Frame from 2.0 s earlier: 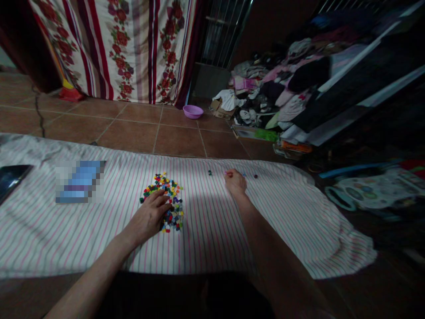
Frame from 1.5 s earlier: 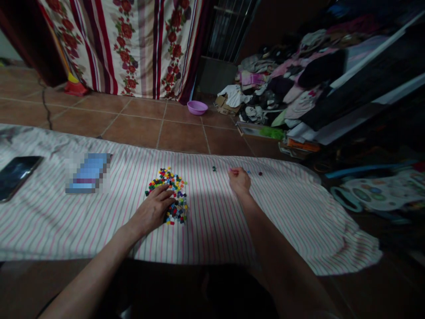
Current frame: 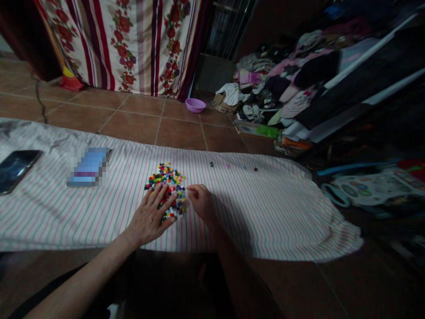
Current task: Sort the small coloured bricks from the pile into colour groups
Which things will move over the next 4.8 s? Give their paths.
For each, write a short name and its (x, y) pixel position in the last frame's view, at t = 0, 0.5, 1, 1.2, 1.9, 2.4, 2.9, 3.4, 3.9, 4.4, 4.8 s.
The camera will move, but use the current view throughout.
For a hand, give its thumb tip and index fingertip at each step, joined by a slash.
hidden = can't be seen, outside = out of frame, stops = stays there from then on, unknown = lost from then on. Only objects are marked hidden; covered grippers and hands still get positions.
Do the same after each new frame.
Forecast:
small light blue brick: hidden hidden hidden hidden hidden hidden hidden (173, 187) (186, 179) (224, 176) (245, 169)
left hand: (173, 218)/(177, 196) (176, 209)/(180, 193) (169, 204)/(173, 192) (166, 206)/(172, 192) (158, 205)/(163, 191) (164, 205)/(168, 189) (169, 199)/(171, 186) (169, 199)/(173, 188) (170, 202)/(175, 192) stops
right hand: (191, 191)/(186, 189) (188, 188)/(183, 188) (184, 186)/(179, 187) (184, 187)/(180, 187) (177, 192)/(173, 193) (177, 195)/(170, 195) (176, 194)/(174, 196) (177, 190)/(174, 193) (191, 182)/(185, 181) (226, 179)/(223, 176) (247, 172)/(245, 170)

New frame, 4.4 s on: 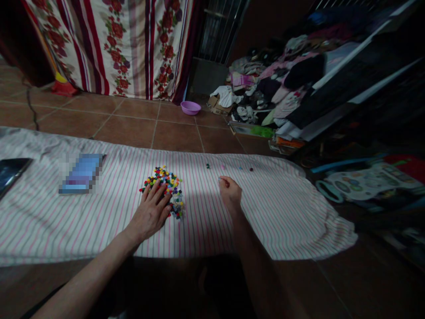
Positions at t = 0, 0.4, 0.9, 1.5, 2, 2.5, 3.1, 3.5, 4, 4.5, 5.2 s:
small light blue brick: (220, 178) (241, 170) (240, 168) (234, 166) stops
small light grey brick: hidden hidden hidden hidden hidden hidden hidden hidden (175, 197) (199, 188) (209, 183)
left hand: (168, 207)/(171, 195) (169, 208)/(173, 196) (169, 209)/(173, 199) (169, 209)/(173, 199) (163, 208)/(167, 197) (168, 220)/(169, 199) (172, 221)/(175, 204) (170, 219)/(175, 206) stops
right hand: (222, 181)/(219, 178) (242, 173)/(240, 170) (242, 170)/(239, 167) (238, 169)/(234, 165) (227, 171)/(224, 167) (184, 199)/(178, 199) (182, 200)/(176, 200) (178, 202)/(176, 203) (178, 200)/(174, 199) (200, 188)/(198, 190) (210, 185)/(208, 185)

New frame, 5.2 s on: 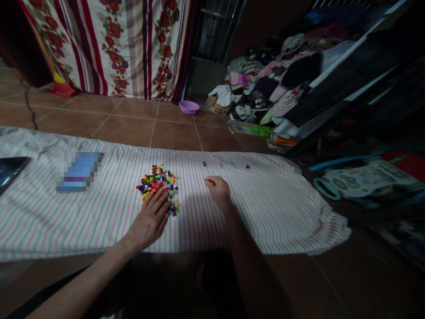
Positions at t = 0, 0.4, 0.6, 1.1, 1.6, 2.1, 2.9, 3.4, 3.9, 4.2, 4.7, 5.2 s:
small light grey brick: hidden hidden hidden hidden hidden hidden hidden (176, 192) (182, 190) (194, 186) (209, 181) (207, 181)
left hand: (166, 214)/(172, 203) (166, 214)/(172, 203) (166, 214)/(172, 203) (166, 214)/(172, 203) (165, 214)/(171, 203) (163, 212)/(170, 201) (163, 206)/(161, 188) stops
right hand: (207, 182)/(204, 182) (210, 182)/(204, 178) (208, 183)/(204, 180) (208, 180)/(204, 178) (209, 181)/(205, 177) (185, 194)/(181, 193) (181, 196)/(177, 195) (177, 195)/(176, 194) (186, 195)/(182, 194) (199, 191)/(194, 190) (212, 185)/(208, 180) (209, 184)/(206, 180)

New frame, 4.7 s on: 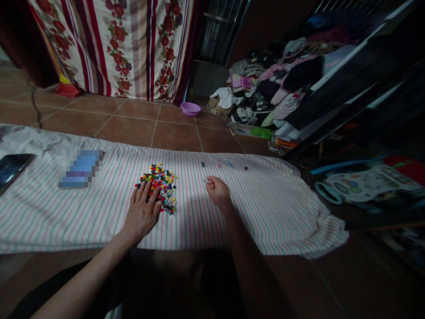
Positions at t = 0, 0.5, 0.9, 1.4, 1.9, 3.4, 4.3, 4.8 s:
small dark grey brick: hidden hidden hidden hidden hidden (170, 182) (206, 177) (217, 182)
right hand: (209, 185)/(206, 180) (207, 184)/(204, 180) (205, 182)/(203, 179) (181, 188)/(177, 188) (174, 189)/(169, 189) (170, 184)/(169, 184) (206, 180)/(206, 176) (221, 185)/(216, 181)

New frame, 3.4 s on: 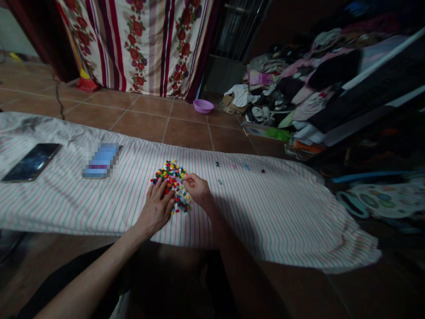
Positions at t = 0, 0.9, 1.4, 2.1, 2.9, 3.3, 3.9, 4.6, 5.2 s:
small dark grey brick: (185, 180) (222, 177) (233, 183) stops
left hand: (171, 200)/(175, 192) (177, 200)/(180, 190) (177, 200)/(180, 189) (177, 200)/(180, 189) (177, 200)/(180, 190) (175, 201)/(178, 191) (161, 202)/(167, 189) (156, 198)/(160, 186) (158, 199)/(163, 188)
right hand: (184, 182)/(183, 182) (222, 180)/(221, 177) (236, 187)/(231, 183) (236, 186)/(229, 181) (236, 182)/(232, 178) (204, 183)/(197, 181) (182, 184)/(177, 184) (176, 185)/(172, 186) (171, 187)/(169, 185)

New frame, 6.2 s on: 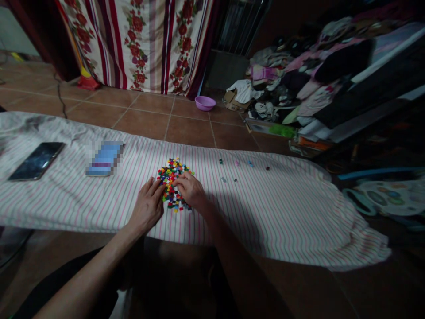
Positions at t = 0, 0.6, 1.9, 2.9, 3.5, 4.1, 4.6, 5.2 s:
small dark grey brick: hidden hidden hidden (171, 186) (176, 179) (207, 178) (240, 183) (238, 182)
left hand: (160, 197)/(167, 187) (158, 198)/(167, 187) (160, 198)/(170, 186) (158, 197)/(167, 185) (163, 195)/(170, 184) (169, 194)/(174, 184) stops
right hand: (178, 184)/(173, 185) (180, 187)/(173, 189) (174, 186)/(172, 187) (173, 187)/(171, 187) (178, 183)/(177, 180) (210, 181)/(206, 178) (242, 185)/(239, 183) (245, 184)/(239, 180)

